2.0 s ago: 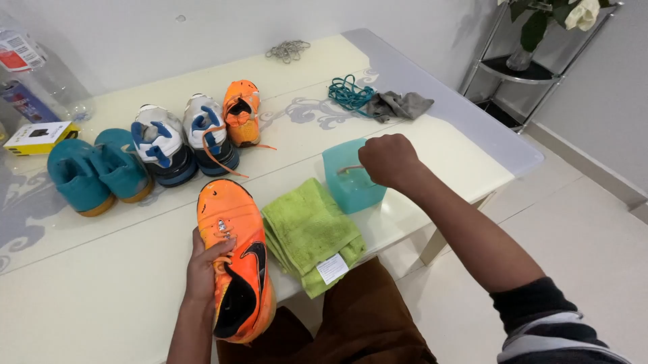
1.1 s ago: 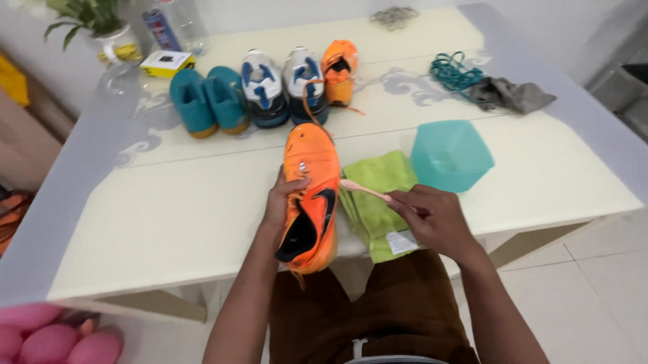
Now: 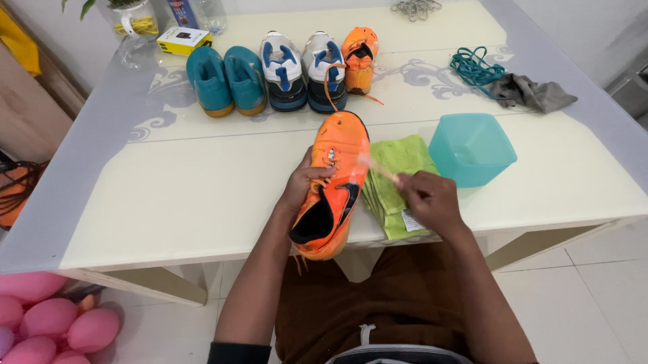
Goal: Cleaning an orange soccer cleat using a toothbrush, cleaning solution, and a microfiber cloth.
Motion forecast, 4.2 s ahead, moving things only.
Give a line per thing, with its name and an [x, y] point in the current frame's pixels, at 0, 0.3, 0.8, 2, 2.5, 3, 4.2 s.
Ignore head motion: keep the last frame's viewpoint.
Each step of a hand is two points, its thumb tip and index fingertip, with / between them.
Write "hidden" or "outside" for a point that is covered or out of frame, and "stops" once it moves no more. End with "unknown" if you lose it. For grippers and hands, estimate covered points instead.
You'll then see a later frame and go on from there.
pink toothbrush: [386, 173] [391, 160] [393, 159] [393, 157] [387, 172] [382, 183] [386, 185]
right hand: [395, 181]/[398, 193] [401, 174]/[400, 170] [402, 174]/[402, 168] [402, 174]/[403, 168] [397, 182]/[396, 179] [394, 191]/[392, 191] [396, 186]/[397, 191]

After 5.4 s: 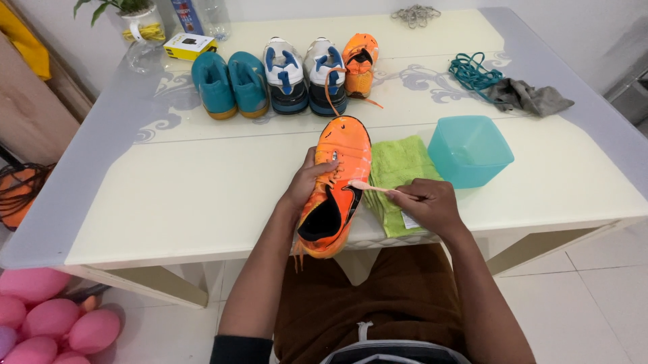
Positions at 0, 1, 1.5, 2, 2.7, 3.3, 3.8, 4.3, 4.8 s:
pink toothbrush: [383, 190] [384, 184] [388, 173] [389, 169] [387, 170] [381, 182] [383, 177] [387, 170] [389, 168]
right hand: [389, 194]/[392, 193] [390, 192]/[392, 190] [394, 182]/[395, 181] [396, 180]/[396, 176] [394, 182]/[394, 180] [391, 190]/[391, 187] [392, 182]/[395, 185] stops

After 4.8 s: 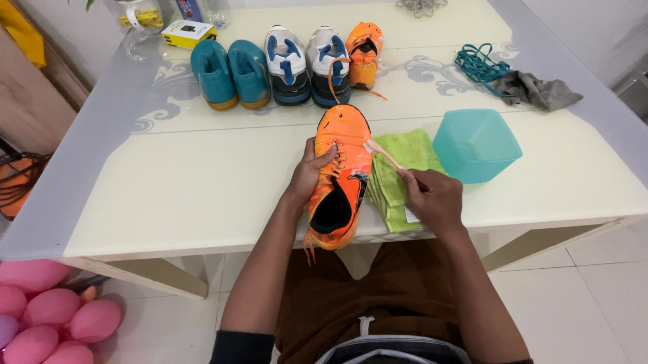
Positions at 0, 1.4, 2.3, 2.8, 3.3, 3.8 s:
pink toothbrush: [392, 161] [390, 163] [387, 171] [390, 170] [390, 162] [385, 179]
right hand: [399, 173]/[403, 177] [397, 173]/[403, 177] [396, 181]/[396, 178] [399, 179]/[400, 177] [400, 172]/[398, 173] [393, 185]/[392, 186]

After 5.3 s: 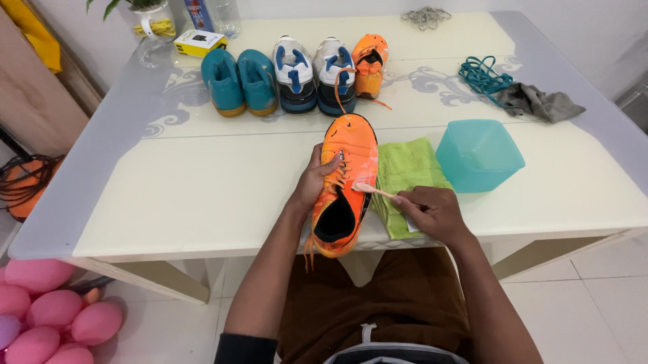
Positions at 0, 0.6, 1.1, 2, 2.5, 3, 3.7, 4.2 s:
pink toothbrush: [386, 194] [391, 180] [390, 180] [390, 177] [389, 181] [380, 196] [380, 191] [376, 202]
left hand: [337, 156]/[335, 145] [336, 153]/[333, 146] [334, 151]/[331, 145] [330, 145]/[332, 145] [339, 151]/[335, 147] stops
right hand: [395, 199]/[394, 200] [398, 190]/[400, 187] [401, 188]/[397, 189] [397, 186]/[398, 185] [395, 191]/[395, 189] [392, 206]/[389, 202] [386, 200]/[387, 200] [385, 206]/[383, 200]

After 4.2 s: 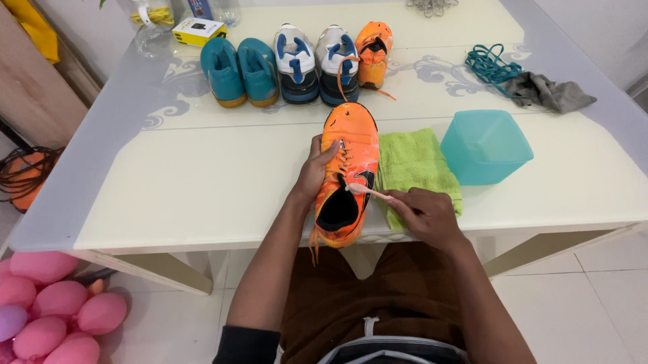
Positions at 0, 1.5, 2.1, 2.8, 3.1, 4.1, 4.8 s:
pink toothbrush: [380, 195] [383, 193] [381, 197] [384, 181] [386, 184] [392, 176] [392, 180]
right hand: [389, 200]/[387, 193] [391, 198]/[392, 199] [389, 201]/[391, 203] [391, 191]/[395, 193] [392, 193]/[397, 192] [396, 187]/[402, 189] [396, 189]/[401, 191]

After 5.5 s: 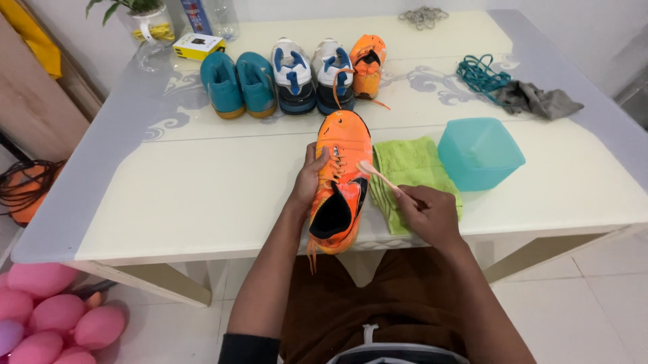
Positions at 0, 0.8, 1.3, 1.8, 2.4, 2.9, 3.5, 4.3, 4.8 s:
orange soccer cleat: [339, 182] [340, 182] [338, 185] [339, 188] [341, 184] [334, 192] [340, 199] stops
pink toothbrush: [388, 182] [393, 153] [392, 157] [397, 156] [396, 152] [388, 160] [391, 156] [386, 163] [391, 162]
left hand: [325, 147]/[328, 147] [329, 147]/[330, 145] [329, 152]/[332, 146] [333, 152]/[338, 146] [337, 155]/[335, 143] [332, 169]/[330, 140] [346, 161]/[342, 145] [345, 155]/[326, 144] [338, 155]/[339, 144]
right hand: [394, 193]/[394, 191] [399, 166]/[400, 156] [398, 170]/[398, 164] [404, 168]/[402, 161] [403, 165]/[401, 158] [395, 171]/[394, 172] [396, 168]/[396, 161] [397, 173]/[394, 167] [400, 173]/[396, 170]

